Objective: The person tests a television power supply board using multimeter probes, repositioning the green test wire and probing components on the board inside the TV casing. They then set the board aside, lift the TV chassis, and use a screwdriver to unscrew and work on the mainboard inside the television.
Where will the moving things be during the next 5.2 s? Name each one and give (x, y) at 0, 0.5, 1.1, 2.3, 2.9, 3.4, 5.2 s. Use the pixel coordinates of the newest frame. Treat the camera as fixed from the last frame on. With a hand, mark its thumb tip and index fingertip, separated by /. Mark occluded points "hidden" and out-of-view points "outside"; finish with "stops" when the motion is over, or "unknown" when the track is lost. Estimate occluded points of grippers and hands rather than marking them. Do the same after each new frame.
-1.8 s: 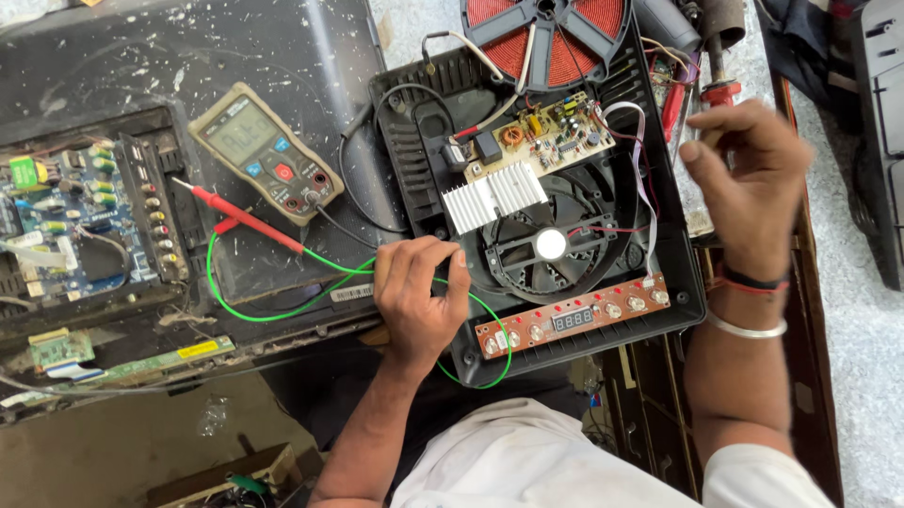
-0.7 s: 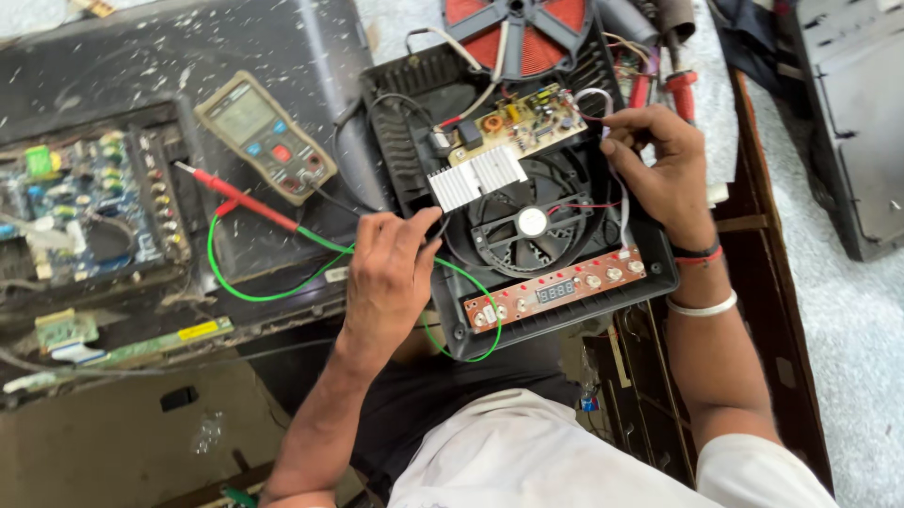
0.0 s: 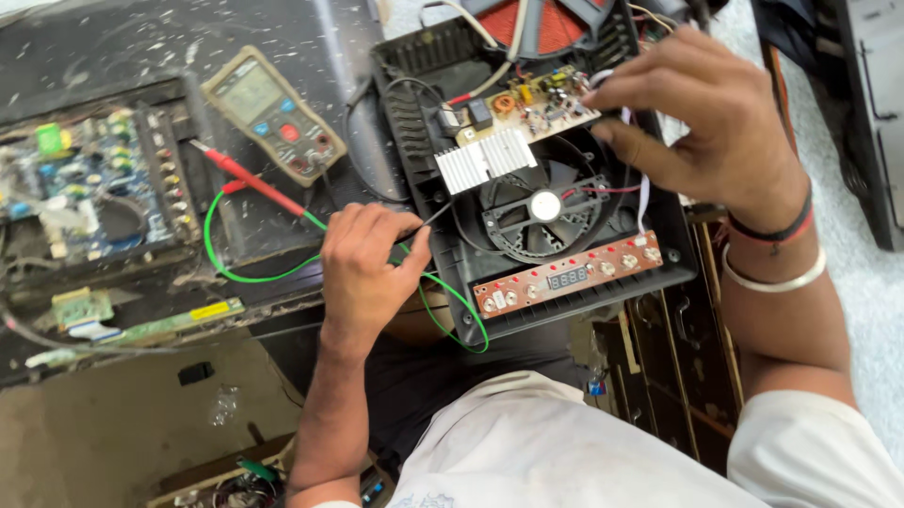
circuit board with silver heatsink: (514, 124) (508, 129) (521, 123) (511, 114) (520, 76) (520, 73) (506, 113)
round copper induction coil: (534, 14) (534, 14) (534, 14) (534, 14) (534, 14) (534, 14) (559, 30)
red test probe with green lead: (251, 179) (251, 179) (238, 186) (225, 203) stops
left hand: (422, 232)/(413, 228) (425, 229)/(416, 225) (246, 234)/(245, 235) (472, 175)/(436, 128) (433, 41)/(400, 94) (434, 43)/(401, 98) (477, 179)/(448, 125)
right hand: (593, 131)/(594, 105) (511, 183)/(470, 113) (534, 170)/(508, 110) (614, 114)/(625, 79) (623, 84)/(630, 62) (621, 83)/(630, 57) outside

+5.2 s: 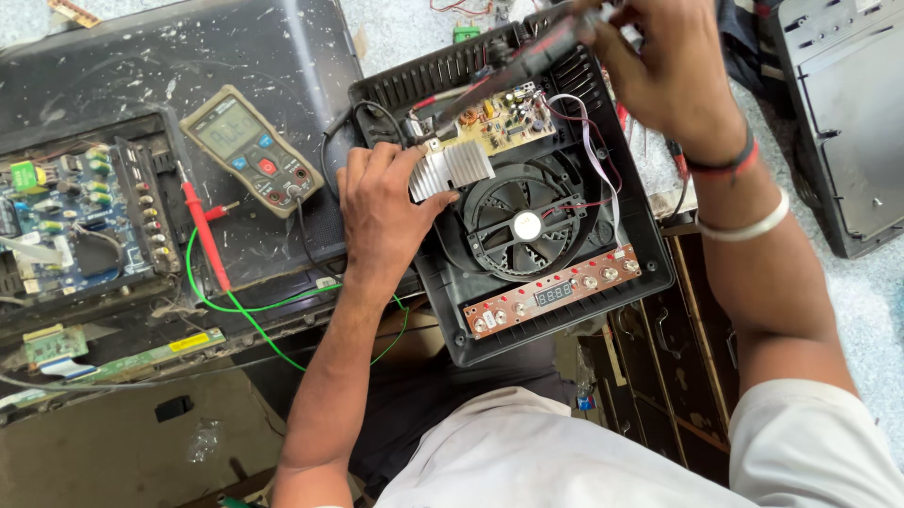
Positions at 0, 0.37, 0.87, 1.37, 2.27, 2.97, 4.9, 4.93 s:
circuit board with silver heatsink: (480, 138) (475, 150) (484, 137) (482, 141) (460, 139) (477, 117) (496, 140) (498, 140)
round copper induction coil: (523, 63) (548, 96) (527, 75) (504, 54) (534, 48) (534, 48) (552, 50) (556, 50)
left hand: (455, 201)/(425, 151) (462, 197)/(423, 150) (457, 195)/(425, 145) (459, 201)/(426, 148) (375, 191)/(354, 157) (440, 117)/(402, 92) (463, 196)/(440, 139) (465, 195)/(442, 139)
right hand: (601, 27)/(604, 21) (624, 76)/(630, 68) unknown

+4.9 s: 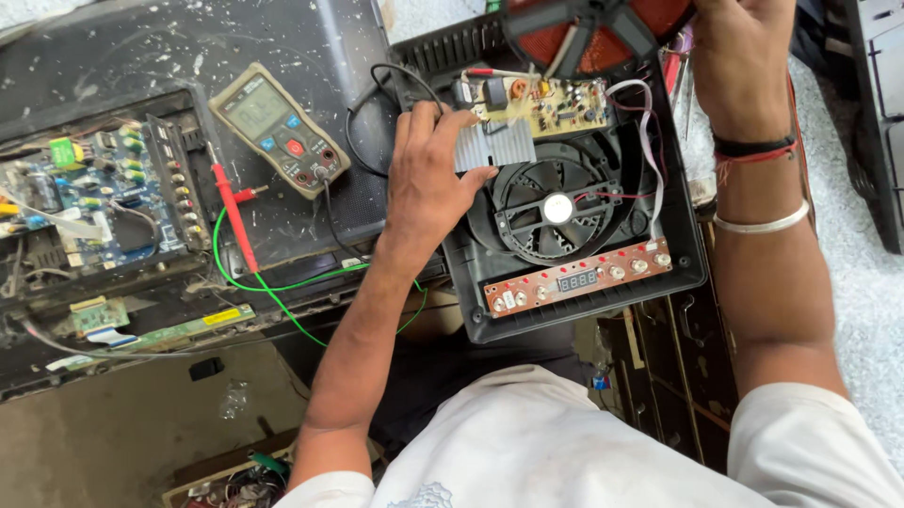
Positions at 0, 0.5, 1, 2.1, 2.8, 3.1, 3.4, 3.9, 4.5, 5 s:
circuit board with silver heatsink: (528, 119) (529, 114) (532, 110) (510, 122) stops
left hand: (491, 176)/(470, 117) (500, 175)/(476, 109) (496, 176)/(474, 109) (496, 165)/(488, 128) (493, 161)/(483, 129) (498, 158)/(487, 131) (500, 148)/(486, 120) (495, 138)/(489, 124) (488, 128)/(476, 115) (478, 137)/(478, 109)
right hand: outside/(697, 11) outside/(681, 6) (606, 22)/outside (523, 148)/(509, 136) (522, 145)/(508, 138) (522, 141)/(508, 136) (520, 135)/(509, 130) (514, 130)/(509, 120) (527, 133)/(499, 119) (516, 118)/(508, 106)

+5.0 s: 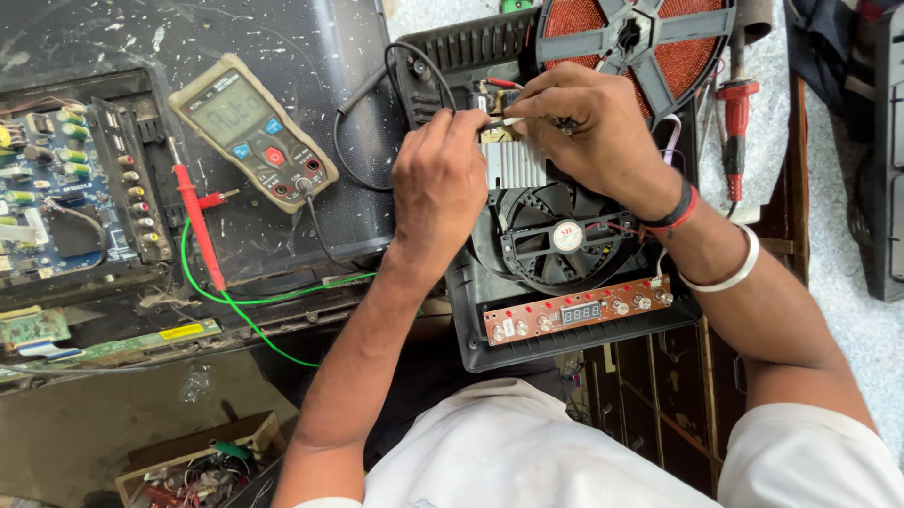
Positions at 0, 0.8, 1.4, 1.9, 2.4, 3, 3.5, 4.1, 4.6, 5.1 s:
circuit board with silver heatsink: (517, 147) (517, 147) (517, 147) (517, 147) (517, 147) (517, 147) (517, 147) (517, 147) (517, 147) (561, 133)
round copper induction coil: (630, 34) (630, 34) (630, 34) (630, 34) (630, 34) (630, 34) (603, 47) (545, 161) (545, 207) (535, 226)
black plastic casing with fan and red control panel: (561, 209) (561, 209) (561, 209) (565, 202) (561, 204) (558, 214) (558, 214) (558, 214) (558, 214) (545, 225)
left hand: (479, 145)/(482, 116) (469, 120)/(473, 120) (460, 126)/(463, 129) (473, 123)/(475, 122) (461, 124)/(469, 125) (474, 136)/(465, 150) (460, 149)/(454, 152) (417, 169)/(425, 170) (434, 172)/(442, 165) (440, 187)/(457, 170)
right hand: (522, 130)/(515, 116) (532, 121)/(523, 89) (647, 159)/(649, 135) (665, 240)/(685, 207) (661, 234)/(677, 208) (712, 170)/(733, 150) (683, 42)/(709, 22) (606, 211)/(611, 194) (646, 235)/(674, 172) (663, 262)/(634, 273)

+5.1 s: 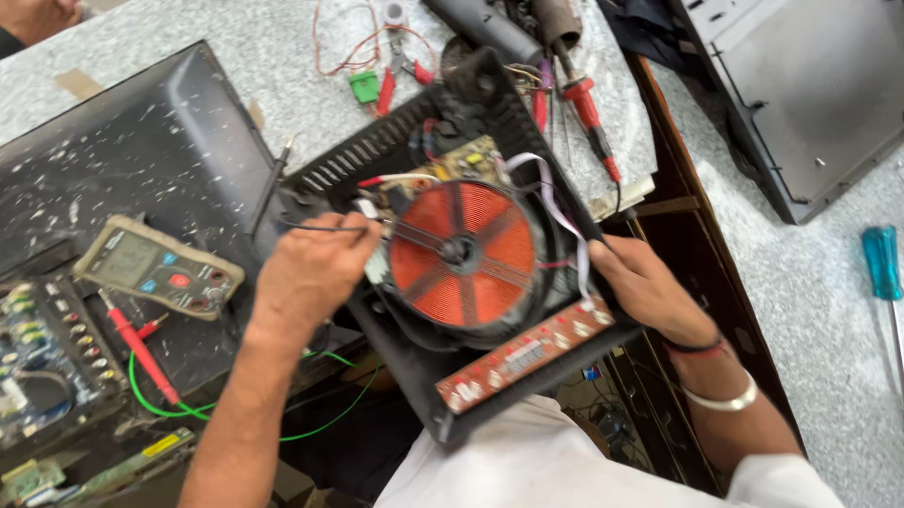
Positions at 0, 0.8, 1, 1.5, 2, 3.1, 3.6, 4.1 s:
circuit board with silver heatsink: (435, 175) (506, 267) (506, 270) (525, 269) (442, 205) stops
round copper induction coil: (460, 253) (535, 339) (536, 341) (553, 343) (465, 283) (471, 278) stops
black plastic casing with fan and red control panel: (463, 251) (525, 331) (527, 335) (546, 336) (459, 273) (466, 268) stops
screwdriver with teal handle: (891, 308) (891, 308) (891, 308) (891, 308) (891, 308) outside outside outside
left hand: (358, 248)/(369, 229) (440, 326)/(445, 308) (437, 331)/(441, 321) (460, 325)/(463, 318) (349, 251)/(355, 240) unknown
right hand: (594, 247)/(576, 264) (655, 346)/(637, 362) (658, 349)/(639, 365) (672, 353)/(659, 375) (558, 281)/(551, 299) (897, 330)/outside unknown

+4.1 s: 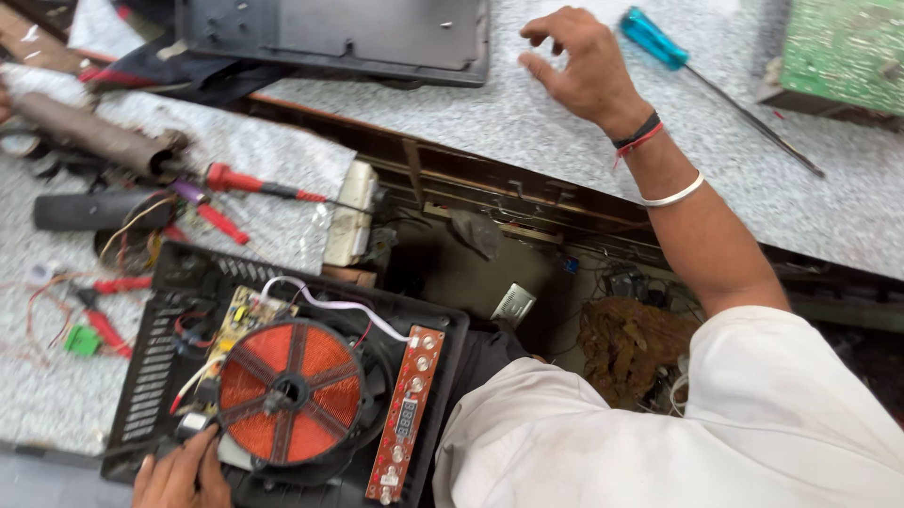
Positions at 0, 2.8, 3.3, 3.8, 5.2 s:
circuit board with silver heatsink: (226, 346) (226, 346) (226, 346) (226, 346) (273, 346)
left hand: (214, 437)/(209, 427) (234, 421)/(232, 410) (249, 415)/(236, 413) (247, 418)/(232, 415) (298, 411)/(240, 409)
right hand: (528, 60)/(531, 40) (450, 159)/(441, 140) (350, 367)/(312, 344) (334, 362)/(305, 343) unknown

